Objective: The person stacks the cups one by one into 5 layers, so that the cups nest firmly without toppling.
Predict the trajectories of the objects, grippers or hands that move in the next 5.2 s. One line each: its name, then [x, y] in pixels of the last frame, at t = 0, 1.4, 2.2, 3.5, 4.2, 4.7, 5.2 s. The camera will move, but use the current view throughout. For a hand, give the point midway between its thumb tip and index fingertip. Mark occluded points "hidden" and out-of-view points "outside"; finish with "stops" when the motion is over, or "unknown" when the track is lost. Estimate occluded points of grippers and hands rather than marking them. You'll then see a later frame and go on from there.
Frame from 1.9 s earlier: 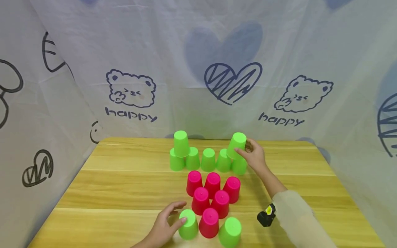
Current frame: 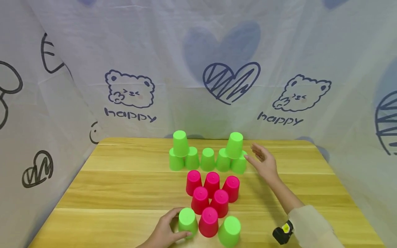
green plastic cup: [187, 223] [180, 203] [181, 190] [189, 167] [197, 159] [197, 154] [197, 152]
green plastic cup: [230, 231] [230, 231] [230, 231] [229, 231] [229, 232] [233, 229] [234, 215]
left hand: [190, 216] [181, 197] [182, 184] [190, 163] [197, 156] [197, 152] [197, 149]
right hand: [245, 149] [248, 173] [242, 193] [232, 217] [229, 222] [232, 220] unknown

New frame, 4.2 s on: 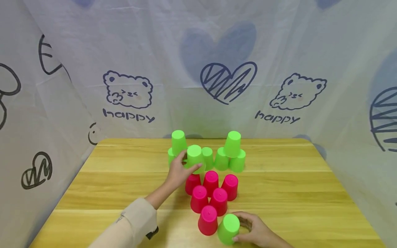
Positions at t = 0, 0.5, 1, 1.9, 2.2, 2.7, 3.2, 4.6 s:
green plastic cup: [196, 158] [196, 154] [195, 151] [197, 147] stops
green plastic cup: [228, 229] [232, 227] [233, 213] [234, 188] [233, 186] [228, 170] [220, 157] [215, 146]
left hand: [195, 155] [195, 151] [195, 148] [196, 145] [198, 145] [197, 145] [194, 142] [193, 143]

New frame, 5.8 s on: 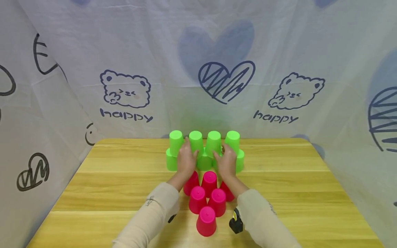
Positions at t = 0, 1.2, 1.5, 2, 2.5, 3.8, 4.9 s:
pink plastic cup: [192, 183] [192, 183] [192, 183] [192, 183] [191, 181] [191, 181] [185, 174]
pink plastic cup: [227, 191] [227, 191] [227, 191] [227, 191] [229, 183] [229, 183] [228, 171]
left hand: [192, 143] [191, 161] [191, 166] [190, 171] [191, 174] [190, 179] [184, 170]
right hand: [215, 147] [217, 162] [220, 167] [223, 174] [225, 178] [226, 185] [226, 173]

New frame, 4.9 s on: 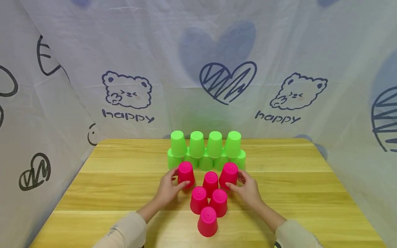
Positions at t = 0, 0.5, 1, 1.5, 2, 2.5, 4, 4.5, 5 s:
pink plastic cup: [186, 175] [184, 168] [184, 162] [184, 156] [184, 143] [183, 132] [185, 124] stops
pink plastic cup: [228, 176] [227, 169] [226, 163] [223, 155] [217, 141] [213, 131] [208, 125] stops
left hand: [185, 171] [183, 165] [184, 160] [184, 154] [184, 143] [183, 133] [184, 125] [184, 125] [181, 125]
right hand: [227, 174] [226, 167] [225, 161] [222, 154] [217, 142] [212, 132] [206, 127] [205, 126] [211, 124]

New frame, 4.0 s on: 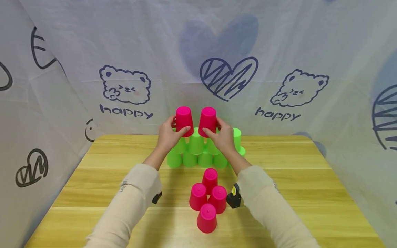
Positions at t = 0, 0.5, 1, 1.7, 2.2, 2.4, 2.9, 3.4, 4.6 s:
left hand: [184, 122] [184, 121] [181, 122] [169, 125] [169, 137] [169, 143] [175, 156] [183, 170] [193, 187]
right hand: [206, 124] [205, 123] [211, 121] [222, 131] [224, 143] [224, 148] [224, 159] [226, 170] [221, 190]

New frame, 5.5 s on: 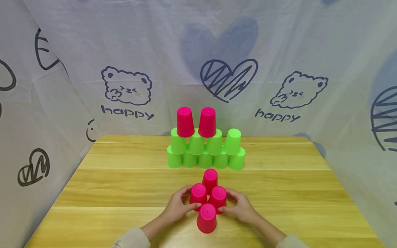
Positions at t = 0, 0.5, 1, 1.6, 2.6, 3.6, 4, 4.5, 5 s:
pink plastic cup: [198, 196] [198, 196] [195, 195] [191, 189] [187, 174] [184, 162] [184, 158] [184, 150] [185, 143]
pink plastic cup: [218, 199] [218, 199] [224, 197] [230, 188] [230, 170] [229, 150] [231, 141] [231, 133] [230, 126]
left hand: [198, 191] [198, 193] [195, 190] [190, 184] [186, 171] [183, 160] [183, 157] [183, 149] [184, 143]
right hand: [216, 195] [216, 196] [222, 193] [228, 185] [228, 168] [227, 150] [228, 142] [228, 134] [227, 127]

